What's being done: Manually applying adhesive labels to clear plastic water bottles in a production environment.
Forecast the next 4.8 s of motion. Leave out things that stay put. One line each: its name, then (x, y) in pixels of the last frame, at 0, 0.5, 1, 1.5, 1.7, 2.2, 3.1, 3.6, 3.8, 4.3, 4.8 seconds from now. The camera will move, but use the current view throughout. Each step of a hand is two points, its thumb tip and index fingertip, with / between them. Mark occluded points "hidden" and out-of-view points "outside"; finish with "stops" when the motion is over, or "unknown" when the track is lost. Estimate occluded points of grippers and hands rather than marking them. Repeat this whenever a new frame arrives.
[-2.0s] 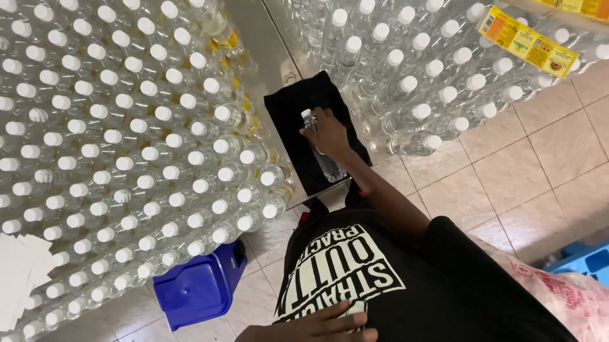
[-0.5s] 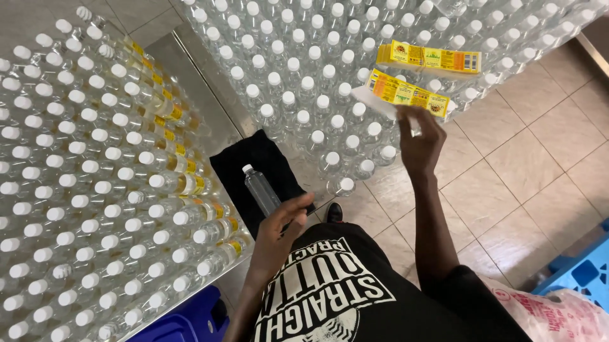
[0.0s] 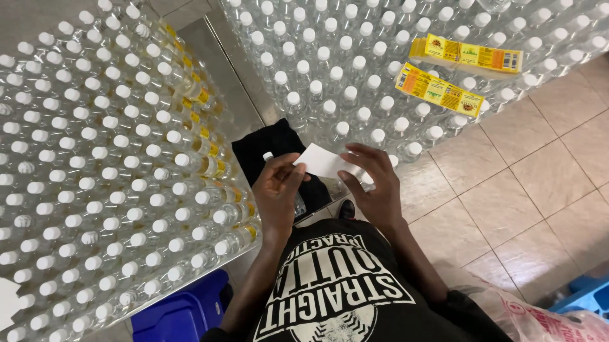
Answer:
yellow adhesive label: (325, 162) (330, 179) (282, 162) (307, 178) (305, 166) (317, 174) (288, 149) (283, 169) (254, 168) (273, 206) (286, 183)
white label backing strip: hidden hidden (324, 170) (314, 213) (308, 198) (191, 228) (3, 276) outside hidden hidden hidden
left hand: (303, 167)/(297, 155) (312, 175)/(308, 166) (253, 161)/(242, 152) (297, 175)/(270, 150) (280, 180)/(267, 163) (289, 188)/(296, 169) outside outside (124, 270)/(141, 262) (265, 206)/(276, 194) (275, 188)/(279, 184)
right hand: (340, 170)/(343, 154) (316, 181)/(319, 163) (342, 176)/(343, 170) (318, 175)/(318, 163) (331, 162)/(330, 160) (295, 189)/(290, 182) (316, 160)/(320, 154) (310, 172)/(310, 161) (296, 193)/(285, 194) (309, 223)/(298, 227) (325, 199)/(327, 171)

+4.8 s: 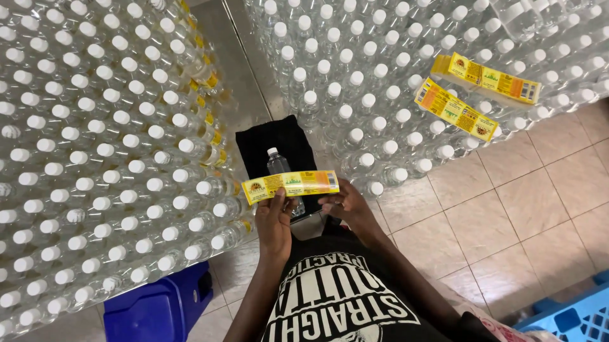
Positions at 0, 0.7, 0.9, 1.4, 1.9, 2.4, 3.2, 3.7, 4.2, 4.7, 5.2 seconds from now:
clear plastic bottle with white cap: (283, 176) (283, 176) (283, 176) (283, 176) (283, 176) (282, 178) (271, 182) (272, 180) (289, 186) (348, 169) (325, 239)
yellow adhesive label: (290, 184) (291, 193) (292, 195) (292, 197) (291, 198) (289, 196) (305, 187) (306, 196) (313, 205) (310, 174) (308, 196)
left hand: (279, 189)/(282, 185) (282, 195)/(269, 196) (282, 195)/(279, 201) (282, 196)/(279, 202) (281, 198)/(279, 202) (282, 198)/(278, 199) (269, 166)/(253, 158) (280, 166)/(258, 159) (303, 181)/(280, 156) (336, 209)/(306, 168) (320, 206)/(309, 187)
right hand: (328, 205)/(332, 177) (304, 188)/(307, 187) (304, 190)/(307, 188) (303, 192)/(308, 191) (302, 194)/(307, 191) (291, 196)/(301, 188) (302, 207)/(320, 167) (288, 207)/(304, 167) (315, 207)/(318, 190) (324, 185)/(350, 170) (313, 241)/(318, 210)

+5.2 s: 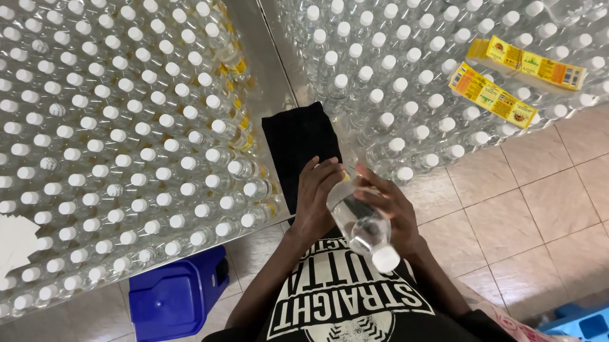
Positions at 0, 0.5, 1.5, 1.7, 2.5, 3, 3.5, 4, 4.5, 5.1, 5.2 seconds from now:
clear plastic bottle with white cap: (360, 219) (343, 221) (238, 70) stops
clear plastic bottle with white cap: (336, 98) (336, 98) (336, 98) (336, 98) (336, 98) (336, 98) (335, 109) (316, 157) (310, 164) (312, 157) (312, 157)
yellow adhesive label: (342, 178) (336, 183) (244, 88) (247, 85) stops
left hand: (353, 188)/(343, 168) (344, 189)/(336, 164) (301, 241)/(303, 218) (297, 232)/(302, 211) (297, 182)/(316, 140) (322, 179)/(300, 151) (326, 218)/(326, 202) (330, 220)/(333, 212) (319, 211)/(322, 203) (319, 187)/(319, 183) (321, 186)/(321, 181)
right hand: (347, 221)/(353, 191) (341, 225)/(339, 212) (235, 82)/(241, 53) (241, 85)/(248, 55) (309, 189)/(308, 147) (327, 126)/(332, 107) (331, 117)/(342, 89) (301, 143)/(316, 123) (292, 152)/(307, 132) (493, 113)/(490, 93) (493, 110)/(491, 94)

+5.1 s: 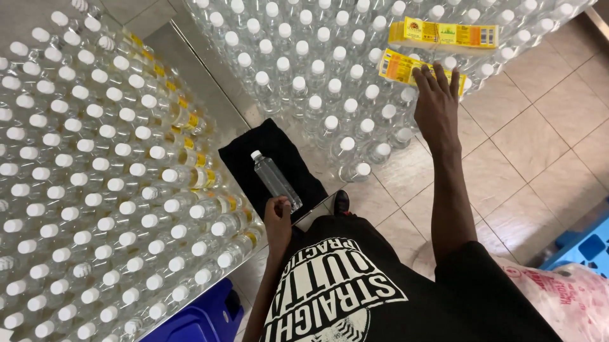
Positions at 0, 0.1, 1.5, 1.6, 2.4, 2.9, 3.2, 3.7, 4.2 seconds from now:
yellow adhesive label: (419, 73) (419, 72) (301, 181) (308, 182) (299, 188) (308, 173) (285, 200) (297, 154) (294, 171)
white label backing strip: hidden hidden hidden hidden (308, 219) (281, 211) (265, 206) (18, 329) outside
left hand: (286, 203)/(286, 199) (287, 201)/(287, 197) (294, 183)/(283, 170) (292, 185)/(276, 171) (292, 186)/(273, 170) (288, 198)/(292, 174) (248, 205)/(263, 188) outside outside
right hand: (423, 90)/(414, 72) (423, 87)/(416, 73) (302, 183)/(303, 172) (309, 172)/(312, 167) (309, 183)/(308, 176) (296, 194)/(291, 187) (286, 198)/(283, 193) (326, 154)/(324, 142) (322, 179)/(318, 174)

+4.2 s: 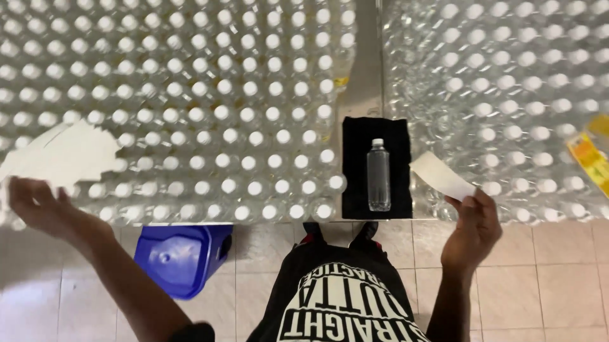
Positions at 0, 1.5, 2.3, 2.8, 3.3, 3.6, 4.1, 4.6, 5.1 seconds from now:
clear plastic bottle with white cap: (379, 176) (379, 176) (379, 176) (379, 176) (379, 176) (379, 176) (378, 172) (382, 173) (394, 171)
yellow adhesive label: (443, 177) (407, 191) (381, 187) (380, 189) (379, 190) (379, 190) (376, 190) (378, 189) (413, 200)
left hand: (47, 186)/(36, 191) (404, 194)/(393, 187) (376, 184)/(363, 186) (377, 185)/(365, 188) (376, 186)/(364, 190) (374, 187)/(362, 191) (373, 188)/(362, 191) (375, 189)/(364, 189) (414, 170)/(384, 142)
right hand: (467, 201)/(465, 194) (426, 199)/(415, 195) (394, 190)/(394, 189) (392, 193)/(392, 188) (392, 193)/(392, 189) (391, 194)/(391, 190) (384, 197)/(386, 195) (391, 190)/(396, 186) (409, 212)/(427, 177)

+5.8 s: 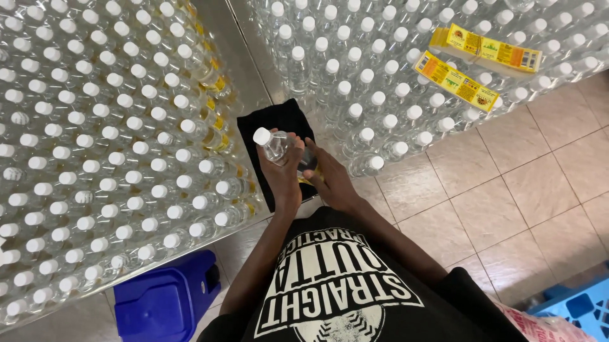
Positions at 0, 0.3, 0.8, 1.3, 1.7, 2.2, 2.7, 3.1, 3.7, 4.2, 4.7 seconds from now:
clear plastic bottle with white cap: (285, 156) (293, 159) (337, 142) (356, 158) (340, 197) (326, 187) (254, 108) (217, 93) stops
clear plastic bottle with white cap: hidden hidden hidden (328, 86) (328, 86) (328, 86) (328, 86) (328, 86) (328, 86) (315, 112) (300, 170)
yellow adhesive label: (310, 175) (315, 179) (307, 160) (318, 140) (317, 169) (308, 156) (248, 119) (221, 107) stops
left hand: (301, 145)/(276, 130) (303, 147)/(281, 130) (343, 160)/(311, 119) (335, 171)/(318, 143) (330, 172)/(314, 151) (323, 173)/(293, 140) (296, 220)/(276, 183) (270, 225)/(259, 193) (277, 216)/(278, 190) (290, 225)/(291, 203) (295, 258)/(318, 251)
right hand: (302, 172)/(307, 141) (317, 173)/(308, 152) (331, 161)/(340, 133) (330, 175)/(358, 136) (327, 205)/(331, 177) (321, 205)/(323, 176) (253, 121)/(260, 90) (213, 105)/(215, 72) (288, 75)/(301, 46) (288, 109)/(315, 84) (269, 153)/(282, 138)

